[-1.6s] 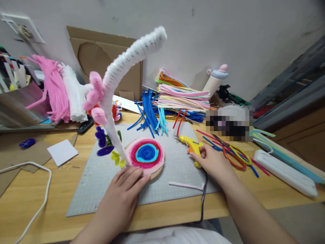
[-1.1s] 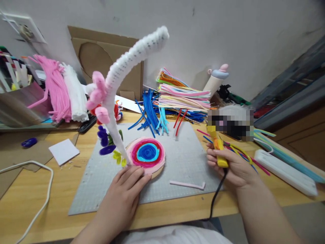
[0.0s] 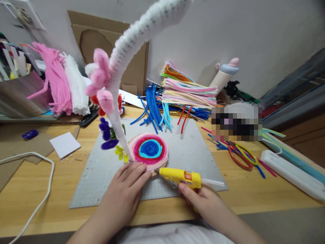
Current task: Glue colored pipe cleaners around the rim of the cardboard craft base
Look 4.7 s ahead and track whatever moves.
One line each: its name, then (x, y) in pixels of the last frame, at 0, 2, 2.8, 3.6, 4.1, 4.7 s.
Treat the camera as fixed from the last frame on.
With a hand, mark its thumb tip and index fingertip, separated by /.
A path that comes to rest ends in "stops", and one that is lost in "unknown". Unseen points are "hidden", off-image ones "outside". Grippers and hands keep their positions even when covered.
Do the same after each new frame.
right hand: (179, 184)/(177, 196) (180, 182)/(184, 202) (179, 183)/(175, 192) (178, 185)/(174, 190) (179, 184)/(174, 184) (183, 182)/(179, 186)

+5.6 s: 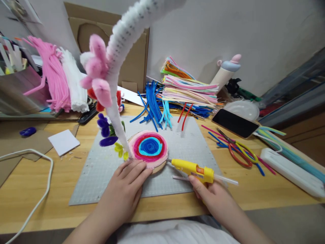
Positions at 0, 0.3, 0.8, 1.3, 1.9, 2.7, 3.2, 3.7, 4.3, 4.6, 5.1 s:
yellow hot glue gun: (197, 171) (197, 171) (214, 145) (205, 143) stops
short pale pink pipe cleaner: (185, 178) (185, 178) (185, 178) (185, 178) (172, 173) (156, 167) (157, 167) (157, 167) (165, 163) (165, 160) (167, 158)
right hand: (189, 174)/(185, 180) (189, 175)/(185, 174) (222, 151)/(216, 149) (220, 152)/(219, 150) (176, 172)/(176, 178) (165, 167)/(155, 171) (164, 168)/(157, 171) (164, 170)/(159, 172) (170, 161)/(172, 163) (170, 158)/(172, 160) (168, 158)/(170, 157)

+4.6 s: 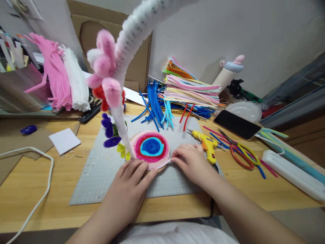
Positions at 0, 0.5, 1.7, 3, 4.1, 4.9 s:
short pale pink pipe cleaner: (168, 161) (170, 158) (169, 157) (163, 164) (160, 165) (173, 159)
left hand: (143, 181)/(157, 170) (143, 181)/(157, 170) (143, 181)/(158, 170) (143, 181)/(158, 169) (143, 181)/(152, 174) (128, 176)/(126, 171)
right hand: (172, 158)/(173, 161) (170, 158)/(171, 158) (178, 167)/(165, 163) (176, 171)/(159, 168) (171, 174)/(155, 171) (173, 142)/(172, 129)

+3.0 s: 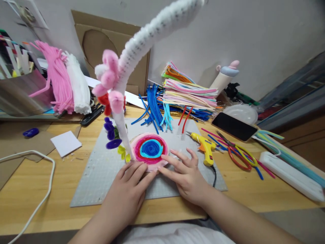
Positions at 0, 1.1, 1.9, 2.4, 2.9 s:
round cardboard craft base with flowered stem: (150, 150) (150, 150) (148, 153) (147, 157) (149, 179)
short pale pink pipe cleaner: (162, 165) (159, 166) (172, 160) (170, 170) (177, 203)
left hand: (143, 182)/(158, 170) (142, 182)/(152, 175) (128, 177)/(126, 172) (135, 181)/(124, 160) (129, 204)/(115, 175)
right hand: (175, 172)/(159, 169) (170, 175)/(154, 172) (172, 144)/(171, 131) (175, 137)/(166, 134) (192, 163)/(176, 159)

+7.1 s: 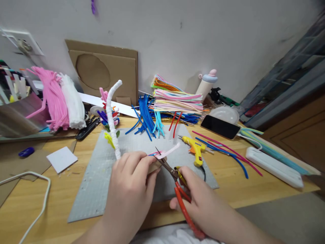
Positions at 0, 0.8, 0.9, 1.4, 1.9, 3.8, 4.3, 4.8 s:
yellow hot glue gun: (196, 147) (196, 147) (196, 147) (196, 147) (195, 146) (190, 191) (192, 195) (191, 196)
round cardboard craft base with flowered stem: (148, 158) (153, 161) (153, 160) (139, 169) (140, 181) stops
short pale pink pipe cleaner: (170, 150) (173, 149) (178, 135) stops
red and yellow scissors: (177, 180) (176, 178) (177, 178) (175, 158) stops
left hand: (150, 166)/(155, 162) (154, 169)/(161, 165) (154, 169)/(160, 165) (134, 186)/(139, 180) (130, 205)/(140, 206) (143, 208)/(147, 208) unknown
right hand: (174, 198)/(180, 190) (169, 182)/(179, 185) (169, 180)/(179, 187) (175, 159)/(178, 158) (194, 153)/(204, 158) (191, 218)/(187, 214) (192, 226)/(189, 219) unknown

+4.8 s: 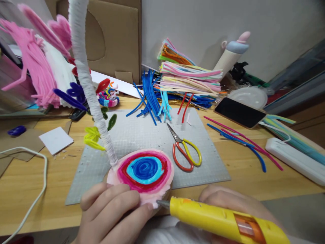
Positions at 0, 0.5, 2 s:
yellow hot glue gun: (227, 214) (227, 215) (224, 174)

